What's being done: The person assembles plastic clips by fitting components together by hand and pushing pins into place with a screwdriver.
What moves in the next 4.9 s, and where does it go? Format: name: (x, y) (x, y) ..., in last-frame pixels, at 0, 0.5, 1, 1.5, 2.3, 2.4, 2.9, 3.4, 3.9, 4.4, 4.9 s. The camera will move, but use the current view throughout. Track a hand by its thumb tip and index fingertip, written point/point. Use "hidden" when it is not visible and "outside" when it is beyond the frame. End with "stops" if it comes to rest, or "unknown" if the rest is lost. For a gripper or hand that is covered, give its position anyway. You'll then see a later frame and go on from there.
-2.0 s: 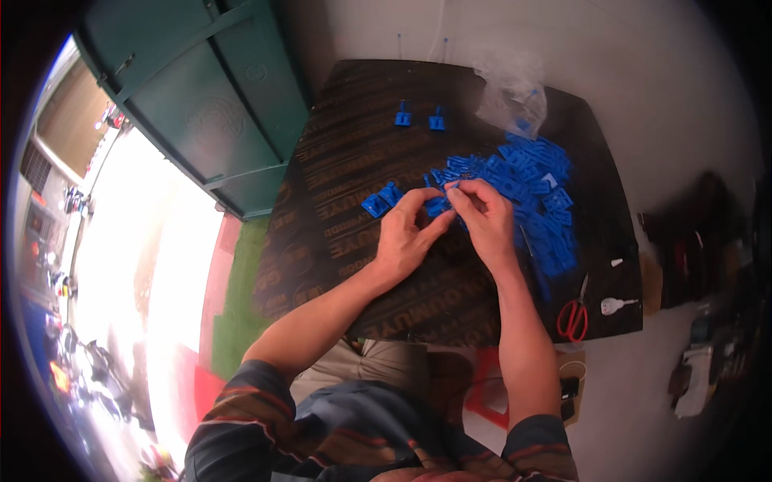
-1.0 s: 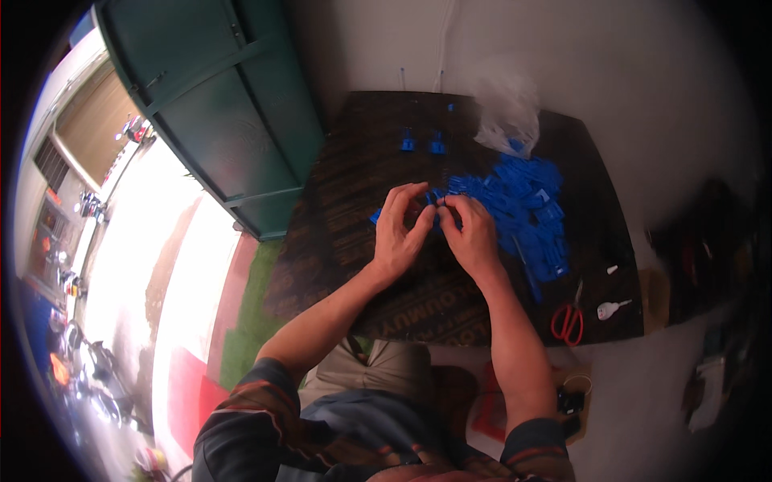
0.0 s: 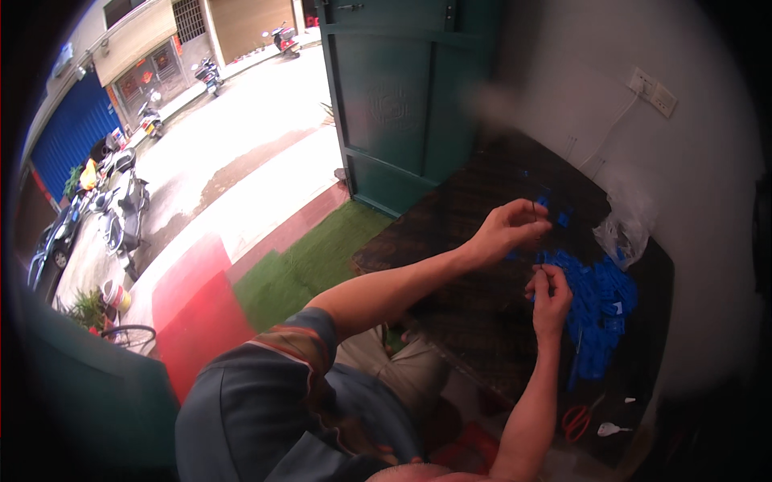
blue clip with long thin wire: (539, 219) (521, 211) (516, 215) (534, 205) (519, 190) stops
left hand: (541, 224)/(544, 218) (524, 205)/(529, 193) (524, 204)/(527, 197) (545, 207)/(547, 201) (531, 166)/(527, 156) (528, 166)/(525, 155) (543, 219)/(557, 259) (508, 288)/(542, 332) (433, 304)/(479, 345) (474, 298)/(518, 356) (583, 296)/(601, 380)
right hand: (539, 272)/(534, 270) (531, 271)/(527, 268) (529, 271)/(526, 268) (544, 265)/(549, 257) (528, 271)/(529, 267) (528, 271)/(529, 267) (531, 270)/(531, 266) (546, 269)/(545, 267) (551, 267)/(551, 264) (548, 267)/(547, 263) (537, 268)/(536, 267)

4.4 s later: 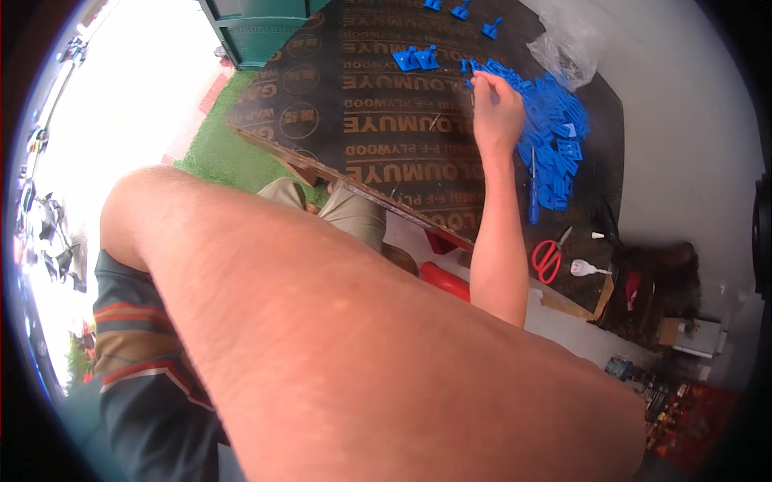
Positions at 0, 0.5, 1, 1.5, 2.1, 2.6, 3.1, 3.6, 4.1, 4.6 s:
left hand: (375, 93)/(478, 186) (586, 80)/(617, 227) (666, 91)/(670, 262) outside/(641, 203) outside/(476, 11) (413, 65)/(406, 39) (424, 63)/(426, 55) (427, 70)/(426, 49) (427, 65)/(419, 44) (429, 61)/(419, 43)
right hand: (479, 78)/(477, 74) (465, 79)/(464, 78) (473, 80)/(471, 79) (475, 80)/(474, 79) (480, 81)/(478, 79) (509, 82)/(511, 82) (554, 97)/(551, 95) (577, 111)/(575, 108) (584, 116)/(581, 114) (538, 138)/(543, 137)

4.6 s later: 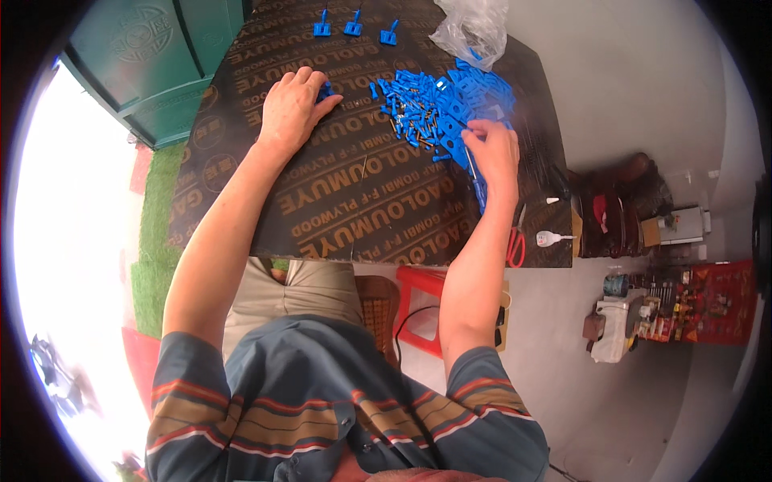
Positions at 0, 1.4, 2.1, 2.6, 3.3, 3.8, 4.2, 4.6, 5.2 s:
blue plastic clip base plate: (466, 130) (394, 107) (386, 115) (381, 110) (376, 102) (375, 104) (375, 107) (372, 109) (366, 107)
small blue plastic lever: hidden hidden (432, 117) (422, 112) (392, 110) (385, 112) (381, 113) stops
left hand: (337, 97)/(322, 81) (379, 113)/(375, 104) (373, 114)/(377, 109) (369, 116)/(368, 112) (368, 115)/(364, 110) (364, 119)/(360, 112) (363, 122)/(357, 112) (362, 125)/(358, 117) (369, 122)/(372, 94)
right hand: (468, 131)/(473, 127) (401, 118)/(410, 102) (433, 119)/(441, 123) (425, 113)/(431, 109) (400, 120)/(401, 109) (395, 124)/(397, 114) (391, 122)/(396, 116) (386, 122)/(392, 117) (388, 114)/(389, 102)

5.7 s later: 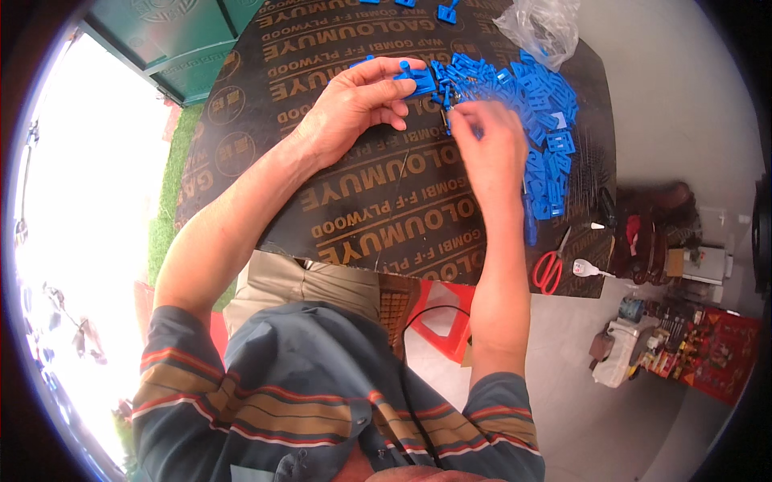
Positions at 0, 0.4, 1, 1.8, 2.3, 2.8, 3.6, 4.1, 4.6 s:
blue plastic clip base plate: (419, 83) (418, 87) (422, 85) (422, 101) (433, 99) (439, 93) (435, 93) stops
small blue plastic lever: (405, 70) (405, 63) (414, 63) (424, 87) (432, 90) (434, 86) (431, 91) hidden hidden
small metal pin: hidden (452, 109) (446, 98) (427, 108) (439, 101) (449, 101) (442, 103) (438, 113) (436, 111)
left hand: (408, 83)/(420, 69) (405, 74)/(426, 73) (403, 71)/(427, 72) (413, 79)/(430, 87) (411, 86)/(435, 82) (412, 86)/(439, 75) (416, 95)/(431, 78) (420, 100)/(433, 84) (423, 102)/(435, 86)
right hand: (458, 114)/(466, 113) (454, 118)/(460, 118) (454, 107)/(460, 101) (433, 116)/(445, 113) (442, 113)/(448, 106) (454, 110)/(460, 98) (446, 112)/(457, 84) (438, 122)/(447, 89) (437, 116)/(443, 87)

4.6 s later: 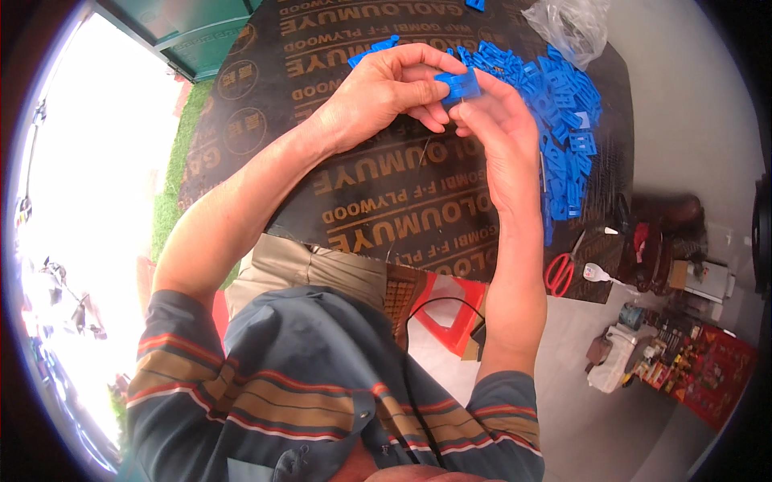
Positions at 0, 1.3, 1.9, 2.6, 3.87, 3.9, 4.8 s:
blue plastic clip base plate: (458, 86) (458, 85) (454, 90) (453, 90) (451, 90) (451, 90) (435, 90)
small blue plastic lever: hidden (457, 60) hidden hidden (444, 84) (445, 84) (433, 64)
small metal pin: (462, 100) hidden hidden hidden hidden hidden (445, 92)
left hand: (450, 89)/(462, 73) (433, 95)/(440, 78) (433, 98)/(439, 78) (426, 96)/(440, 81) (432, 91)/(452, 76) (434, 92)/(453, 78) (429, 74)/(437, 75)
right hand: (463, 105)/(470, 75) (456, 98)/(453, 92) (457, 99)/(447, 95) (446, 99)/(442, 96) (457, 93)/(448, 105) (459, 93)/(448, 104) (462, 96)/(449, 78)

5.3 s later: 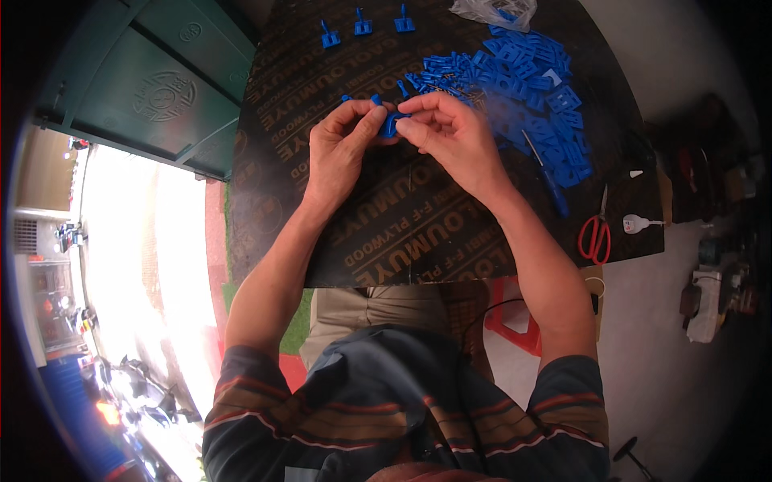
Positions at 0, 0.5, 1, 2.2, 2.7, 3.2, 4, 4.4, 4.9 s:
small blue plastic lever: (378, 102) (382, 105) (382, 104) (388, 101) (386, 107) (387, 103) (389, 97) stops
small metal pin: (399, 119) (404, 118) (405, 119) (406, 118) (413, 114) (421, 110) (412, 111) stops
left hand: (379, 113)/(388, 109) (382, 116)/(389, 111) (382, 113)/(388, 109) (386, 111)/(391, 103) (391, 111)/(394, 111) (383, 104)/(402, 111) (389, 111)/(398, 107) (391, 112)/(402, 109) (394, 116)/(401, 112)
right hand: (404, 125)/(402, 112) (403, 125)/(402, 111) (414, 113)/(403, 109) (412, 120)/(407, 109) (410, 123)/(404, 112) (431, 100)/(414, 102) (423, 109)/(417, 107) (426, 110)/(427, 109) (422, 117)/(420, 111)

